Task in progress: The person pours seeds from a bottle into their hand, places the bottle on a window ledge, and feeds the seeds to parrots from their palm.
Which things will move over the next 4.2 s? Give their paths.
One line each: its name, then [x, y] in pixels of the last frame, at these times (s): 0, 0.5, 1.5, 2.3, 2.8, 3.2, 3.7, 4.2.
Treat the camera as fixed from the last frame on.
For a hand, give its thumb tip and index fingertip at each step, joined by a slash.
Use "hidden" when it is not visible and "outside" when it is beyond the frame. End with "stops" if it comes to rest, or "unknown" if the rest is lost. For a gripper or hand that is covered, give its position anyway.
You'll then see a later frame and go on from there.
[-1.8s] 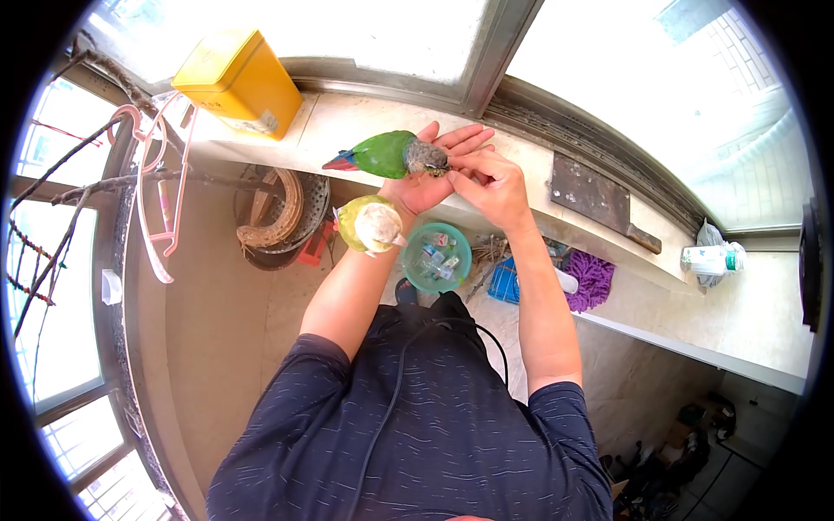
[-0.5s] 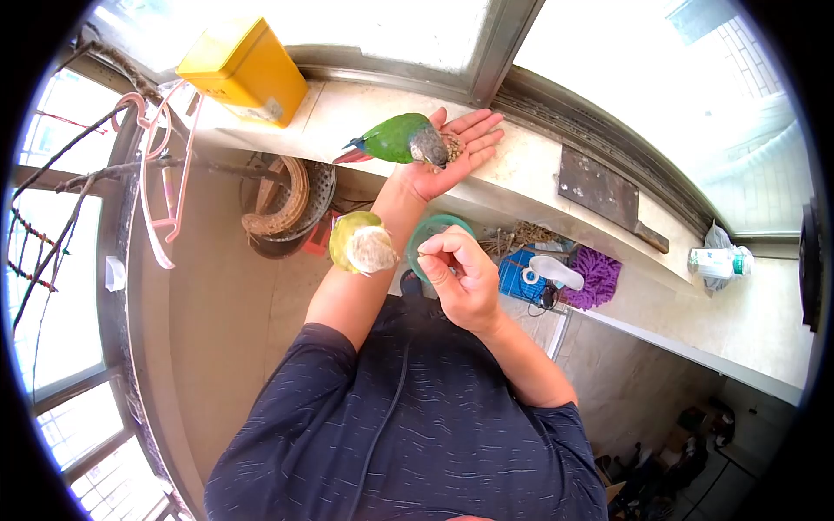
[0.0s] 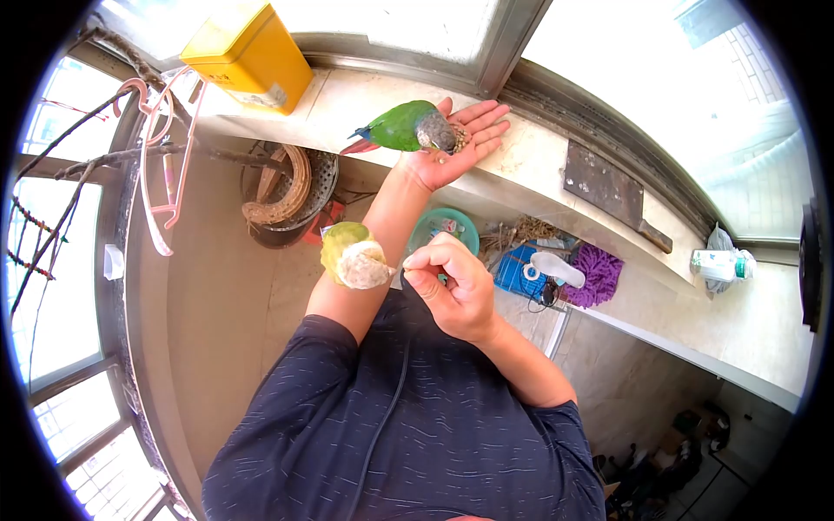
yellow-green parrot with white head: [352, 256] [340, 273] hidden [357, 233] [357, 237] [360, 241] [349, 255] [340, 269]
right hand: [406, 272]/[410, 264] [388, 286]/[391, 277] [371, 284]/[374, 277] [436, 210]/[436, 202] [446, 202]/[443, 196] [421, 227]/[419, 219] [416, 230]/[414, 225] [441, 218]/[440, 211]

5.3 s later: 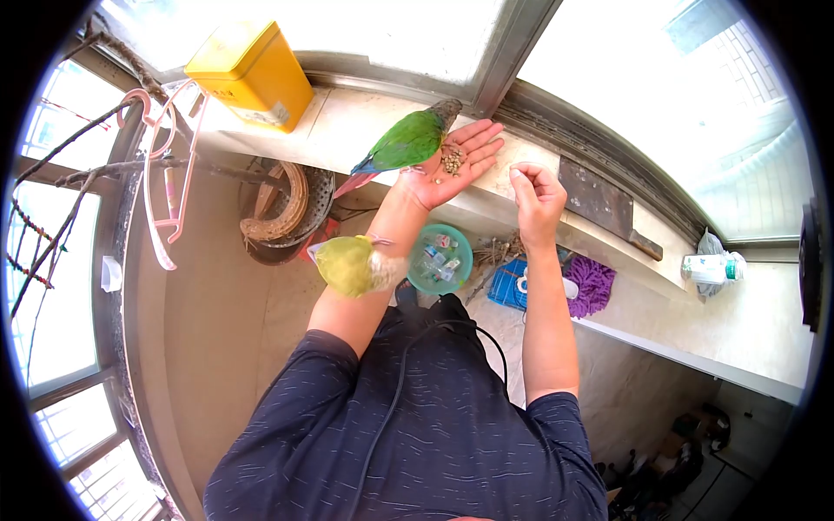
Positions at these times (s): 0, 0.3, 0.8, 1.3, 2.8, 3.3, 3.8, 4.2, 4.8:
green parrot with grey head: [409, 141] [409, 141] [405, 142] [405, 145] [410, 156] [410, 162] [409, 168] stops
yellow-green parrot with white head: [353, 264] [368, 242] [374, 224] [395, 200] [395, 217] [393, 218] [391, 225] stops

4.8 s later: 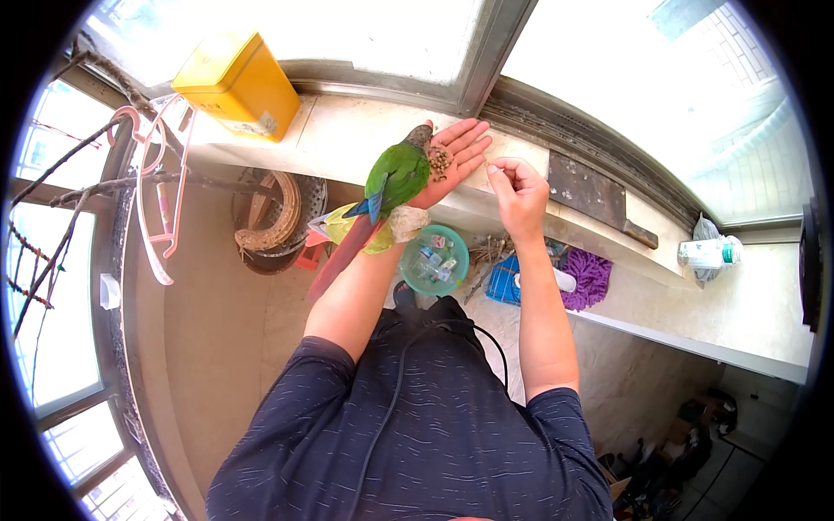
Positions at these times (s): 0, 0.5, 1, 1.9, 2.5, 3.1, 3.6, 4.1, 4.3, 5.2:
yellow-green parrot with white head: [378, 229] [376, 223] [376, 226] [377, 232] [388, 218] [397, 209] [391, 213] [396, 209] [399, 204] [395, 212]

